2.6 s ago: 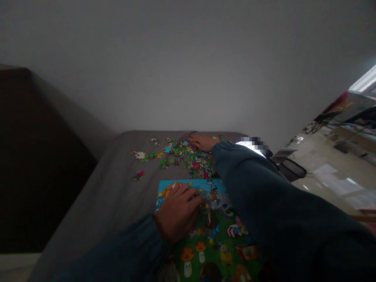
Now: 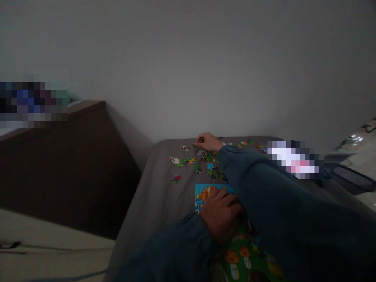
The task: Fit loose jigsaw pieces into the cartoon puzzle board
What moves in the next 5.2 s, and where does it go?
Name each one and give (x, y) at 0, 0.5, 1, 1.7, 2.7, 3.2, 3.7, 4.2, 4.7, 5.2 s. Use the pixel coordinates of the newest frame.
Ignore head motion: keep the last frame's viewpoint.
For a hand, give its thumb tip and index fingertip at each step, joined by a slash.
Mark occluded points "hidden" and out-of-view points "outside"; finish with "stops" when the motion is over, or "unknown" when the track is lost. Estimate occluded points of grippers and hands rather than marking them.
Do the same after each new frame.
red and green jigsaw piece: (197, 142) (248, 189) (247, 197) (241, 210) (228, 219) (228, 219) (226, 217) (229, 214) (226, 215) (227, 217)
dark red patterned jigsaw piece: hidden (240, 190) (242, 194) (224, 180) stops
left hand: (237, 215)/(243, 213) (251, 202)/(243, 207) (242, 196)/(240, 204) (227, 183)/(223, 190) (226, 184)/(223, 191) (227, 184)/(223, 191) stops
right hand: (195, 144)/(196, 144) (242, 195)/(242, 190) (252, 200)/(243, 197) (246, 214)/(239, 211) (238, 225)/(225, 229) (243, 251)/(232, 229) (239, 233)/(224, 223) (240, 233)/(229, 221) (237, 233)/(225, 222) (237, 231)/(225, 226)

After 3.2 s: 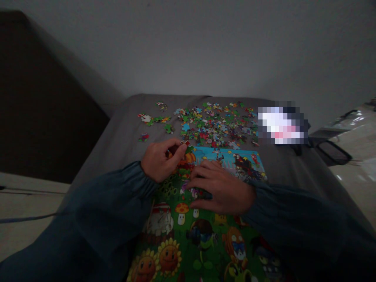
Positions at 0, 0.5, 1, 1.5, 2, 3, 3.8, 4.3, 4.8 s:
dark red patterned jigsaw piece: (187, 143) (187, 143) (187, 144) (188, 145) (189, 145) (189, 145) (197, 153) (205, 154) (231, 129)
left hand: (187, 147)/(185, 154) (188, 147)/(185, 153) (188, 147)/(186, 153) (189, 148)/(186, 154) (190, 148)/(185, 154) (190, 148)/(186, 155) (197, 154)/(193, 169) (198, 154)/(196, 166) (186, 145)/(186, 154)
right hand: (190, 208)/(186, 189) (189, 193)/(176, 184) (190, 193)/(181, 183) (188, 193)/(178, 183) (189, 191)/(178, 187) (194, 204)/(185, 191) (206, 169)/(198, 147) (212, 156)/(206, 154) (230, 136)/(225, 127)

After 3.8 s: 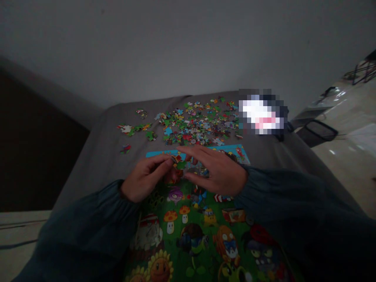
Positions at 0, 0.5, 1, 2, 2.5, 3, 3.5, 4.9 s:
dark red patterned jigsaw piece: (176, 159) (185, 159) (212, 127) hidden hidden hidden hidden hidden
left hand: (176, 161)/(175, 177) (177, 160)/(180, 172) (165, 152)/(169, 161) (188, 149)/(187, 134) (175, 147)/(179, 138) (181, 155)/(186, 145) (179, 153)/(182, 141) (179, 145)/(181, 135)
right hand: (187, 174)/(176, 153) (191, 160)/(186, 159) (211, 134)/(206, 126) (205, 153)/(202, 137) (196, 143)/(192, 139) (202, 146)/(194, 142) (201, 165)/(196, 164) (198, 149)/(192, 138)

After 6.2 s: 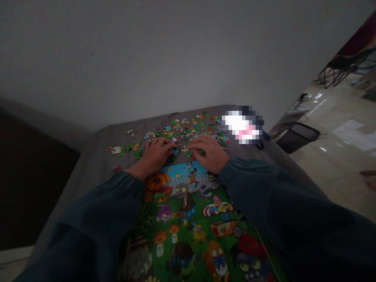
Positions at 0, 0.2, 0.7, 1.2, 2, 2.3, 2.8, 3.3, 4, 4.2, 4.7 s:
small blue patterned jigsaw piece: (176, 150) (174, 145) (187, 150) (191, 166) hidden hidden hidden hidden hidden hidden hidden
pale gray jigsaw piece: hidden hidden hidden hidden hidden hidden (205, 154) (204, 152) (188, 173) (185, 176) (176, 183)
left hand: (172, 151)/(177, 147) (174, 147)/(175, 146) (188, 152)/(186, 151) (189, 164)/(187, 156) (181, 154)/(187, 150) (180, 153)/(182, 149) (193, 166)/(197, 154) (183, 152)/(186, 145) (162, 203)/(161, 164) (159, 202)/(158, 164) unknown
right hand: (193, 150)/(187, 150) (192, 150)/(187, 149) (197, 163)/(193, 165) (194, 167)/(196, 165) (210, 134)/(209, 139) (203, 150)/(198, 146) (212, 145)/(205, 142) (207, 155)/(203, 151) (190, 172)/(187, 170) (189, 176)/(184, 172) (188, 174)/(180, 172)

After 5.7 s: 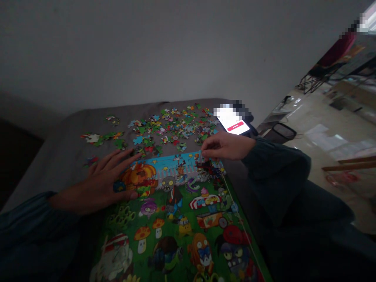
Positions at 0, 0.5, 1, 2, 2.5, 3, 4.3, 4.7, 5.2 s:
right hand: (202, 155)/(204, 159) (197, 164)/(198, 168) (187, 168)/(190, 172) (159, 173)/(165, 173) (158, 179)/(156, 170) (157, 183)/(157, 178) (175, 157)/(168, 159) (171, 162)/(165, 163) (172, 163)/(166, 164)

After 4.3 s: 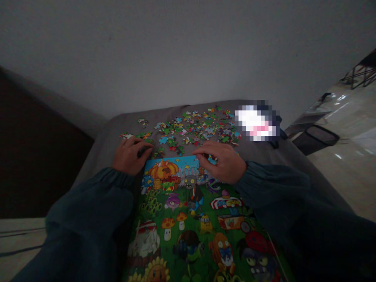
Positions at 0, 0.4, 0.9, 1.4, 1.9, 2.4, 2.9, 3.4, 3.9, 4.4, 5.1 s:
bright sky-blue jigsaw piece: (163, 141) (163, 141) (163, 141) (163, 141) (161, 141) (169, 144) (185, 163) stops
left hand: (151, 147)/(152, 146) (173, 147)/(172, 138) (144, 146)/(157, 145) (163, 143)/(163, 137) (159, 143)/(160, 137) (164, 144)/(167, 141) (181, 159)/(184, 156) (179, 159)/(180, 154) (182, 162)/(181, 160) (186, 165)/(188, 158) (182, 161)/(178, 146)
right hand: (198, 156)/(192, 157) (195, 160)/(188, 161) (196, 161)/(190, 162) (195, 161)/(189, 162) (198, 159)/(190, 159) (198, 155)/(190, 152) (187, 165)/(193, 170) (188, 161)/(188, 163) (189, 159)/(193, 161) (184, 172)/(182, 151) (187, 164)/(180, 155)

